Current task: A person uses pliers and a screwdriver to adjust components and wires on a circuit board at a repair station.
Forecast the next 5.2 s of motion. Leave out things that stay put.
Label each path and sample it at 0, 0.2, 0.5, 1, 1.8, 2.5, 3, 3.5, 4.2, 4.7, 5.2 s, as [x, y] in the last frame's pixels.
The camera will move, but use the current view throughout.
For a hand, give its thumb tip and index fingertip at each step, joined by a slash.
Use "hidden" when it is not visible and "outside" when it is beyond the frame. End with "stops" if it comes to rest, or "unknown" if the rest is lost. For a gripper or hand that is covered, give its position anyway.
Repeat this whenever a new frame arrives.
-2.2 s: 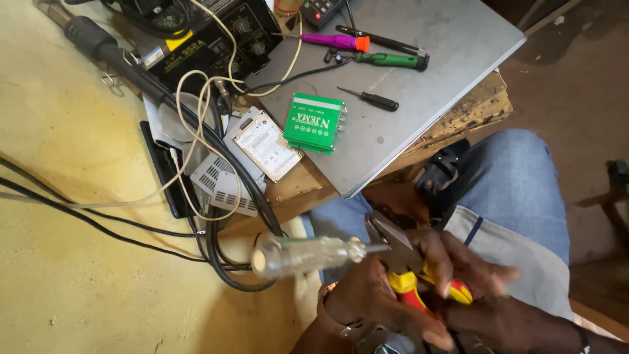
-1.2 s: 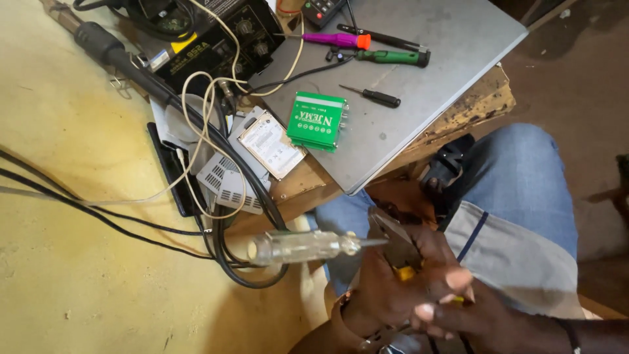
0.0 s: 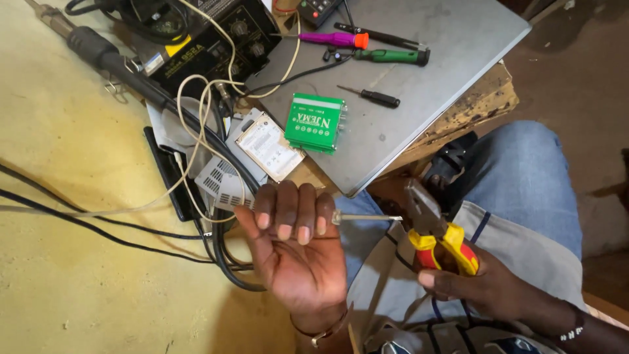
red and yellow pliers: [438, 236] [443, 233] [462, 231] [494, 178] [448, 209] [447, 225] [447, 229] [438, 222] [454, 225] [448, 241] [447, 244]
clear-handled tester screwdriver: [324, 217] [322, 218] [324, 219] [364, 218] [378, 217] [383, 221] [384, 225] [373, 221] [376, 236] [367, 233] [376, 239]
left hand: [240, 211]/[267, 230] [237, 211]/[262, 231] [238, 213]/[264, 232] [300, 222]/[325, 235] [389, 215]/[389, 197] [395, 224]/[388, 202] [394, 230]/[390, 211] [373, 229]/[386, 211] [385, 234]/[389, 221] [374, 230]/[375, 229] [381, 237]/[385, 224]
right hand: [421, 276]/[431, 272] [422, 269]/[433, 278] [427, 275]/[413, 240] [424, 209]/[424, 187] [444, 249]/[417, 203] [436, 270]/[408, 224] [435, 264]/[414, 229] [440, 258]/[415, 208] [461, 280]/[425, 238] [460, 293]/[426, 248] [452, 294]/[412, 253]

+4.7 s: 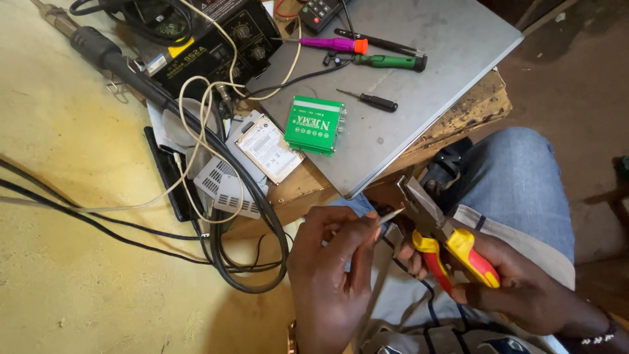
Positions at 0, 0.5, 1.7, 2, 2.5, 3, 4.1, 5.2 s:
red and yellow pliers: [445, 241] [445, 242] [439, 237] [443, 243] [442, 241] [445, 238] [438, 229] [438, 219]
clear-handled tester screwdriver: [368, 229] [376, 235] [390, 252] [390, 254] [388, 253] [389, 250] [388, 250] [359, 237]
left hand: [374, 226]/[375, 225] [382, 233]/[385, 220] [401, 236]/[395, 235] [401, 236]/[397, 237] [399, 238]/[396, 235] [402, 240]/[399, 240] [399, 240]/[397, 234] [377, 231]/[376, 220]
right hand: [457, 292]/[424, 248] [450, 291]/[411, 251] [431, 283]/[408, 228] [442, 290]/[415, 263] [437, 284]/[414, 261] [438, 282]/[416, 225] [416, 255]/[423, 248] [425, 251]/[411, 238]

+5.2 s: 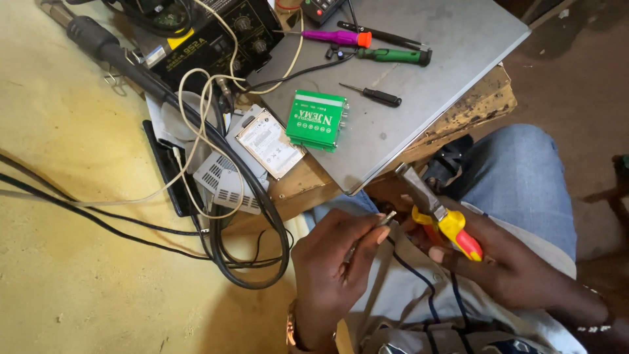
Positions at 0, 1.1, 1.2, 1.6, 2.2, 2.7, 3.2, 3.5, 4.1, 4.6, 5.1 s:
red and yellow pliers: [442, 218] [442, 247] [443, 248] [447, 253] [447, 254] [444, 254] [444, 254] [442, 245] stops
clear-handled tester screwdriver: [364, 237] [384, 241] [386, 241] [391, 246] [383, 244] [387, 245] [388, 245] [386, 245] [379, 245] stops
left hand: [382, 231]/[380, 219] [397, 242]/[394, 223] [398, 243]/[395, 224] [404, 244]/[401, 233] [396, 242]/[397, 228] [402, 244]/[398, 229] [400, 245]/[399, 230] [398, 244]/[396, 231] [393, 245]/[390, 231] [387, 242]/[386, 231] [392, 237]/[388, 231]
right hand: [429, 251]/[414, 237] [432, 278]/[401, 240] [432, 280]/[403, 246] [430, 273]/[432, 285] [442, 284]/[420, 283] [441, 287]/[413, 276] [452, 286]/[408, 270] [444, 281]/[403, 258] [440, 282]/[404, 259] [439, 281]/[401, 245] [445, 281]/[403, 250]

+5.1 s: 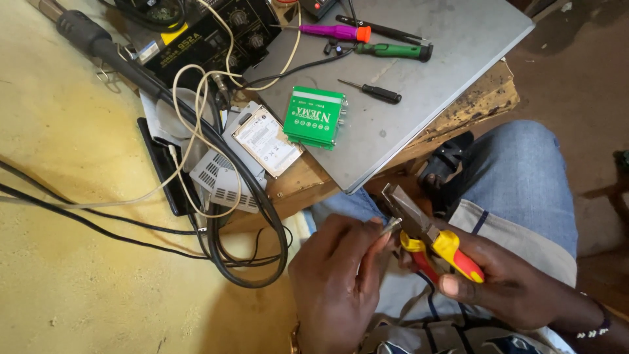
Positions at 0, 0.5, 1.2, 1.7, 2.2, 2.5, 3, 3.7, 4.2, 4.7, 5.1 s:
clear-handled tester screwdriver: [371, 239] [335, 229] [333, 218] [329, 217] [331, 216] [333, 221] [339, 223] [341, 217] [356, 229] [365, 220] [374, 220]
left hand: [385, 233]/[381, 228] [370, 215]/[370, 229] [370, 206]/[371, 237] [366, 215]/[369, 238] [374, 209]/[371, 237] [406, 235]/[375, 238] [387, 214]/[384, 239] [390, 208]/[377, 223] [380, 224]/[373, 212] [385, 223]/[387, 205] [389, 220]/[393, 204]
right hand: [439, 278]/[398, 246] [446, 274]/[403, 257] [453, 272]/[409, 270] [447, 274]/[429, 283] [449, 271]/[419, 275] [453, 271]/[415, 271] [442, 268]/[420, 273] [431, 274]/[412, 261] [438, 280]/[405, 244] [439, 283]/[397, 247] [446, 278]/[400, 248]

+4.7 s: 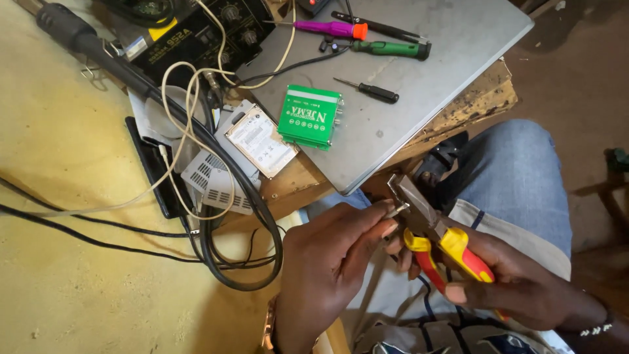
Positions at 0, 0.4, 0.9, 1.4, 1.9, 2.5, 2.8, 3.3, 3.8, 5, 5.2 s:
red and yellow pliers: [439, 242] [444, 239] [440, 237] [439, 236] [438, 252] [460, 247] [447, 255] [445, 238] [446, 240] stops
clear-handled tester screwdriver: [369, 225] [377, 225] [381, 227] [378, 232] [354, 246] [349, 230] [353, 230] [382, 223] [387, 228] [399, 236] [396, 236]
left hand: [390, 228]/[391, 209] [394, 226]/[397, 208] [397, 229]/[396, 208] [396, 234]/[394, 210] [380, 250]/[376, 245] [382, 232]/[377, 227] [382, 226]/[375, 227] [403, 218]/[397, 208] [409, 217]/[401, 215] [410, 232]/[413, 224] [409, 229]/[410, 225]
right hand: [444, 289]/[400, 250] [451, 285]/[403, 253] [438, 278]/[401, 248] [436, 279]/[412, 223] [456, 282]/[412, 222] [465, 283]/[426, 237] [456, 296]/[404, 255] [459, 293]/[416, 244] [448, 291]/[416, 230] [443, 280]/[428, 259] [446, 287]/[430, 267]

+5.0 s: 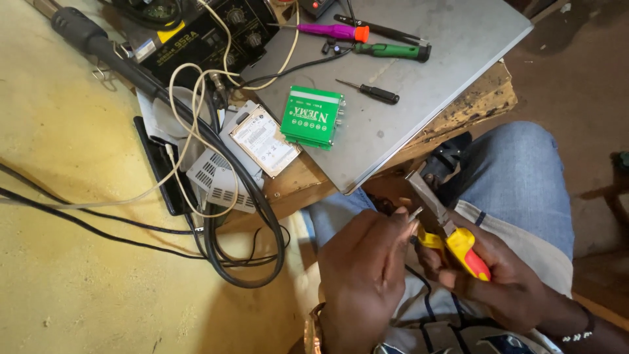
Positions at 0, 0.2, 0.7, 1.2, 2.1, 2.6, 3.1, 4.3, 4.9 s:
red and yellow pliers: [449, 238] [447, 240] [435, 214] [312, 202] [233, 130] [239, 130] stops
clear-handled tester screwdriver: [395, 231] [392, 232] [363, 238] [302, 257] [271, 263] [318, 209] [420, 163] [380, 210] [367, 210]
green NJEMA electronic box: [312, 117] [312, 117] [312, 117] [312, 117] [312, 117] [312, 117] [322, 106] [325, 127] [325, 134]
left hand: [406, 227]/[409, 220] [404, 224]/[406, 221] [377, 227]/[375, 201] [309, 251]/[306, 229] [265, 255]/[276, 237] [279, 182]/[274, 164] [350, 129]/[305, 73] [289, 125]/[289, 95] [298, 126]/[301, 126]
right hand: [439, 276]/[425, 256] [442, 283]/[427, 263] [432, 251]/[415, 174] [317, 237]/[290, 162] [230, 156]/[236, 130] [334, 220]/[319, 215] [434, 168]/[404, 173] [387, 208]/[374, 226] [376, 214]/[355, 220]

